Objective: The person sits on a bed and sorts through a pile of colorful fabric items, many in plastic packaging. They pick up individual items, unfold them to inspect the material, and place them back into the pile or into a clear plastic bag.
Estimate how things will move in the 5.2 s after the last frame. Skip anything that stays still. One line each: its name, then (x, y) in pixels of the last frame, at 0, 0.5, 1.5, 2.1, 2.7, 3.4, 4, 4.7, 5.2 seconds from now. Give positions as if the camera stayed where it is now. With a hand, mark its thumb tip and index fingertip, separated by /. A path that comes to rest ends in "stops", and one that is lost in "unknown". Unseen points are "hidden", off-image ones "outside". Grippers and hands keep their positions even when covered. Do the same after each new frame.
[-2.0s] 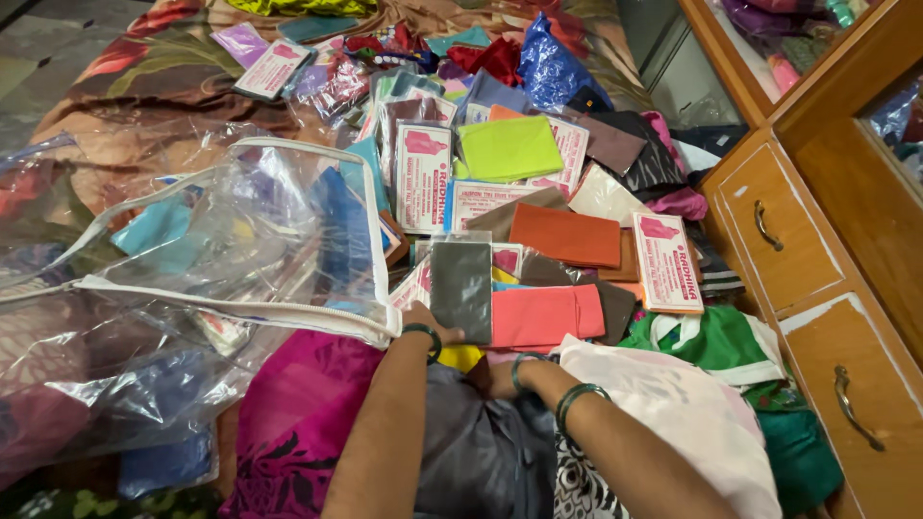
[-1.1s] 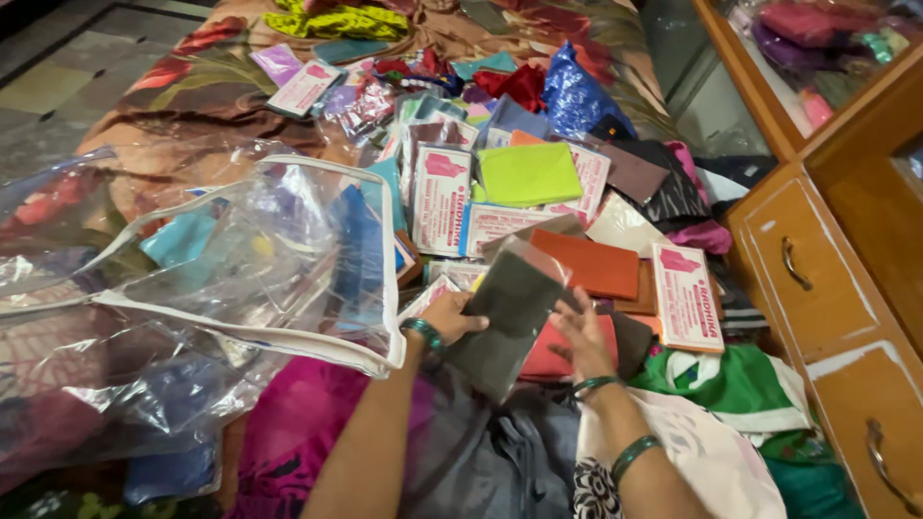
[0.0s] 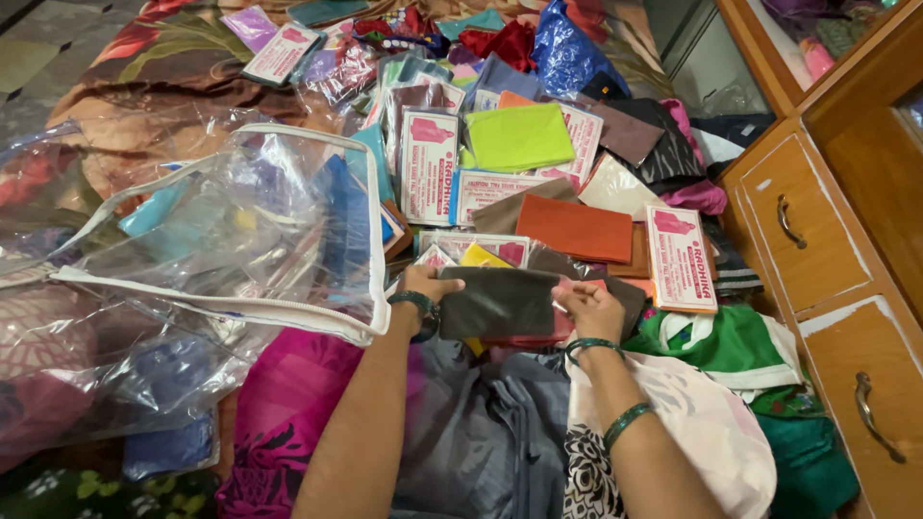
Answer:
dark grey-green folded fabric: (496, 303) (496, 294) (506, 303) (489, 287) (493, 292) (582, 275) (529, 291) (550, 305) (548, 304)
small clear plastic sleeve: (503, 303) (506, 297) (516, 305) (501, 288) (504, 295) (462, 235) hidden hidden hidden
left hand: (460, 286)/(451, 284) (457, 269)/(451, 270) (473, 280)/(473, 275) (458, 263)/(458, 258) (464, 260)/(470, 256) (403, 242)/(409, 237) (462, 300)/(451, 245) (477, 298)/(455, 280) (463, 283)/(456, 285)
right hand: (559, 292)/(568, 284) (560, 289)/(557, 291) (567, 298)/(577, 298) (558, 299)/(552, 292) (551, 300)/(549, 299) (639, 286)/(637, 279) (587, 286)/(583, 278) (632, 305)/(644, 296) (646, 313)/(657, 301)

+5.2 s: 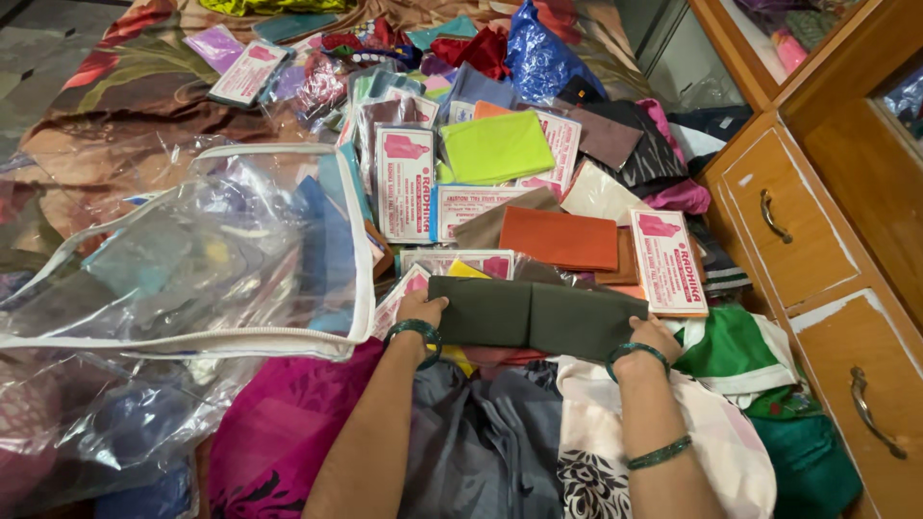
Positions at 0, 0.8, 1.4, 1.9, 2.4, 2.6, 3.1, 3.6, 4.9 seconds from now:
dark grey-green folded fabric: (534, 316) (482, 317) (563, 299) (572, 289) (559, 297) (556, 296) (557, 296) stops
small clear plastic sleeve: hidden hidden (487, 330) (495, 330) (487, 320) (489, 318) (482, 310) (480, 310) (486, 286)
left hand: (446, 299)/(439, 301) (449, 295)/(438, 291) (473, 337)/(462, 304) (475, 312)/(475, 311) (491, 364)/(473, 312) (480, 352)/(473, 324) (473, 311)/(468, 312) (469, 327)/(459, 321) (522, 334)/(497, 292)
right hand: (632, 319)/(643, 306) (504, 331)/(505, 301) (585, 307)/(588, 287) (595, 306)/(607, 295) (580, 307)/(588, 294) (579, 308)/(591, 293) (579, 308)/(589, 292) (578, 311)/(590, 292) (564, 310)/(579, 299)

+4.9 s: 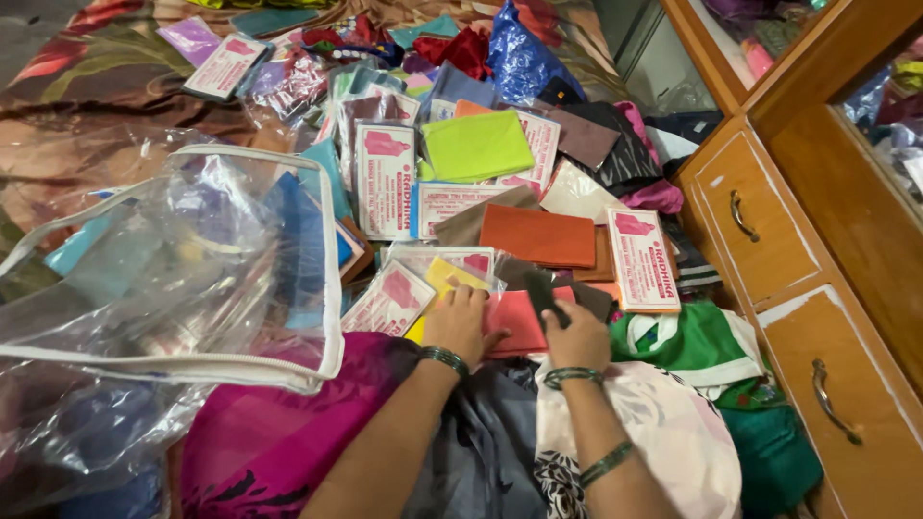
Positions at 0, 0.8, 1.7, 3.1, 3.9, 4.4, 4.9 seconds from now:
dark grey-green folded fabric: (545, 298) (501, 323) (520, 313) (501, 323) (505, 344) (508, 340) (489, 341)
small clear plastic sleeve: (469, 285) (476, 315) (485, 319) (473, 318) (460, 295) (465, 295) (459, 288)
left hand: (504, 333)/(479, 292) (481, 333)/(459, 325) (479, 339)/(463, 310) (474, 320)/(456, 321) (493, 334)/(496, 328) (472, 320)/(470, 319) (460, 306)/(456, 305)
right hand: (545, 310)/(560, 298) (514, 337)/(515, 322) (527, 324)/(535, 312) (516, 336)/(516, 321) (503, 340)/(504, 329) (526, 354)/(538, 338) (515, 344)/(490, 331)

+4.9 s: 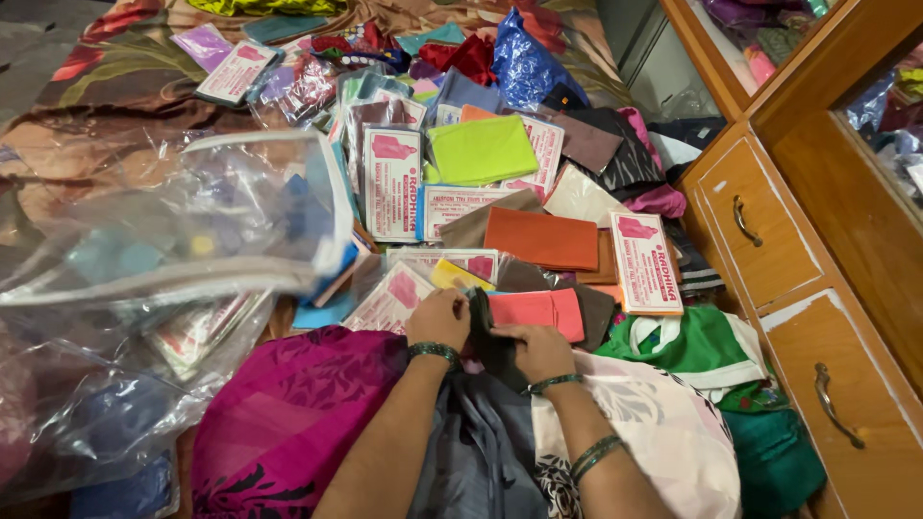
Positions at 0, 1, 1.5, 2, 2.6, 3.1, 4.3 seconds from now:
dark grey-green folded fabric: (493, 339) (490, 349) (496, 351) (497, 330) (495, 311) (470, 309) (473, 287)
small clear plastic sleeve: (464, 285) (463, 280) (460, 276) (465, 266) (462, 275) (445, 254) (452, 262)
left hand: (466, 304)/(461, 302) (484, 310)/(479, 308) (470, 305)/(466, 306) (487, 305)/(487, 288) (505, 321)/(503, 316) (456, 290)/(446, 279) (478, 310)/(467, 287)
right hand: (519, 341)/(495, 328) (509, 345)/(490, 323) (501, 350)/(503, 346) (519, 318)/(511, 326) (535, 315)/(525, 323) (512, 322)/(504, 325) (506, 326)/(511, 329)

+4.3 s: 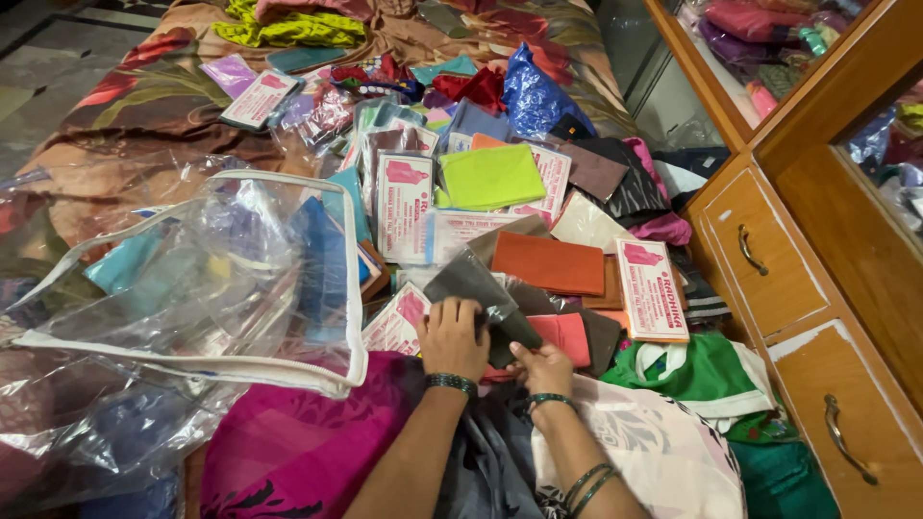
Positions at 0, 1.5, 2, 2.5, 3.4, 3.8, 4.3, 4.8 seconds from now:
dark grey-green folded fabric: (482, 306) (489, 350) (479, 373) stops
small clear plastic sleeve: (461, 281) (476, 351) (481, 372) stops
plastic packet with pink and white Radhika label: (395, 321) (418, 310) (445, 295) (469, 306) (480, 306) (476, 305) (470, 301) (468, 305)
left hand: (487, 329)/(476, 306) (434, 330)/(383, 302) (432, 287)/(427, 278) (462, 307)/(448, 296) (412, 295)/(426, 290) stops
right hand: (513, 345)/(518, 349) (521, 351)/(511, 330) (512, 343)/(505, 337) (534, 335)/(532, 330) stops

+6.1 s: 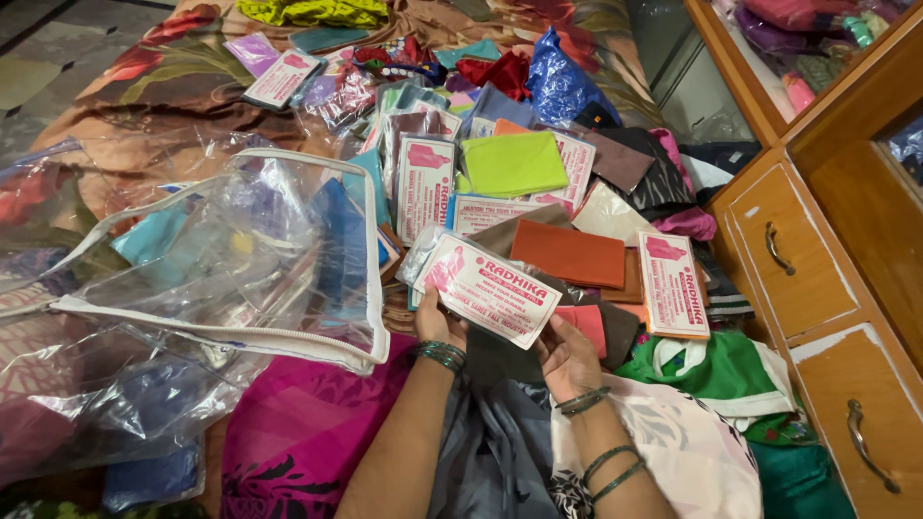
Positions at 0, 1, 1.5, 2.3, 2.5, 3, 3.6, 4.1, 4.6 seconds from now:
plastic packet with pink and white Radhika label: (486, 290) (475, 285) (475, 285) (456, 282) (452, 280) (440, 264) (488, 277) (496, 269) (497, 371)
teal folded fabric: hidden (546, 328) (553, 330) (511, 352) (506, 351) (517, 340) (503, 391) (516, 341) (518, 328)
left hand: (428, 283)/(446, 278) (438, 279)/(445, 279) (425, 276)/(433, 273) (442, 282)/(442, 284) (447, 283)/(443, 278) (442, 287)/(440, 283) (491, 308)/(489, 297) (480, 307)/(487, 292) (482, 338)/(477, 335)
right hand: (560, 320)/(548, 312) (542, 327)/(544, 322) (561, 320)/(560, 319) (517, 355)/(524, 318) (519, 359)/(524, 321) (554, 347)/(544, 322) (519, 364)/(514, 327) (566, 338)/(556, 332) (567, 335)/(557, 318)

